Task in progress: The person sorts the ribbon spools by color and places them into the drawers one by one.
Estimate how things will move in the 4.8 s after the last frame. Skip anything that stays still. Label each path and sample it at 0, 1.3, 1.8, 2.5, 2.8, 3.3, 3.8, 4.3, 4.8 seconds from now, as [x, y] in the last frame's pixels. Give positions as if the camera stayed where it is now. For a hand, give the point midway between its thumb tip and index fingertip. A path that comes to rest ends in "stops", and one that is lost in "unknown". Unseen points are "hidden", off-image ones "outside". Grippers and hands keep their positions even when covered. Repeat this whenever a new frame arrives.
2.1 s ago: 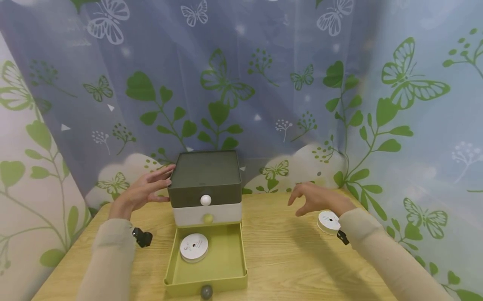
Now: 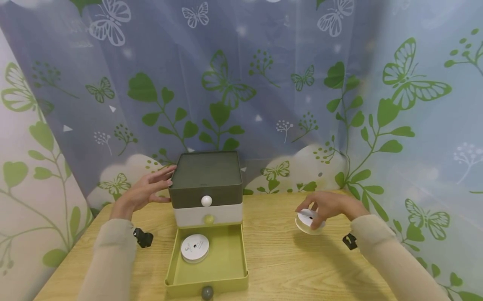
white ribbon spool with solid face: [309, 222] [278, 222] [262, 227] [235, 232] [229, 236] [227, 242] [227, 244] stops
right hand: [301, 218] [272, 220] [257, 226] [231, 231] [225, 236] [222, 241] [223, 244] [224, 248] [225, 247]

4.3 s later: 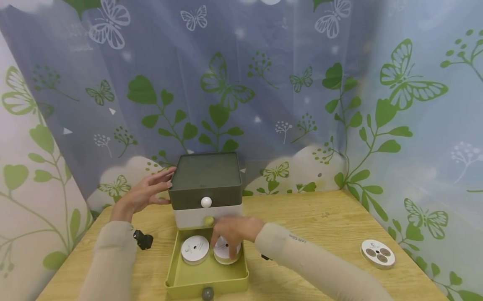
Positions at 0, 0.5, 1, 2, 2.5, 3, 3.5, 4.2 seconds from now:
right hand: [224, 249] [225, 248] [225, 242] [251, 233] [280, 232] [306, 236] [335, 237] [356, 244]

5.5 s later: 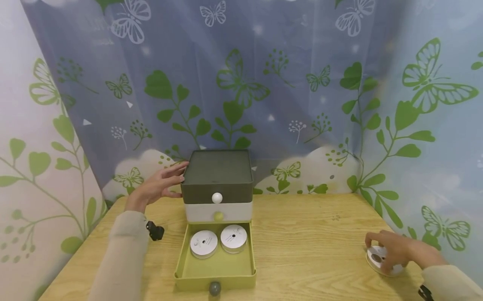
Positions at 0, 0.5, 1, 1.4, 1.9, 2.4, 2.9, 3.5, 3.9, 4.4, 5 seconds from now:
white spool with round holes and brown ribbon: [384, 260] [358, 251] [338, 245] [320, 238] [295, 235] [276, 238] [254, 245] [237, 254] [231, 260] [228, 264] [226, 266]
right hand: [368, 253] [344, 246] [326, 242] [309, 237] [286, 235] [270, 238] [250, 245] [233, 255] [228, 260] [224, 261] [225, 256]

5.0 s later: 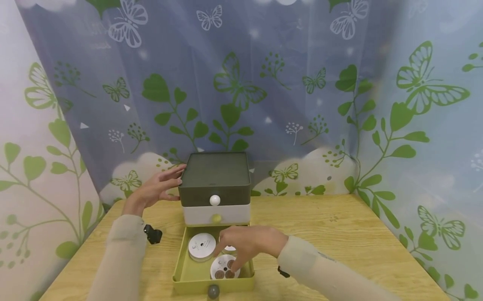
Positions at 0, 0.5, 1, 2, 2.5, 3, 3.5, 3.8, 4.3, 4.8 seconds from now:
white ribbon spool with solid face: [231, 241] [231, 241] [231, 241] [231, 241] [232, 236] [232, 232] [232, 227] [232, 226] hidden hidden
white spool with round holes and brown ribbon: [225, 268] [225, 268] [225, 268] [225, 268] [226, 263] [226, 257] [227, 248] [227, 243] [227, 236] [224, 231]
yellow-green drawer with dark knob: [214, 258] [214, 258] [214, 258] [215, 258] [216, 255] [216, 251] [216, 246] [217, 243] [217, 239] [216, 237]
right hand: [223, 259] [224, 262] [219, 275] [214, 293] [214, 284] [216, 273] [217, 261] [218, 255] [218, 247] [218, 241]

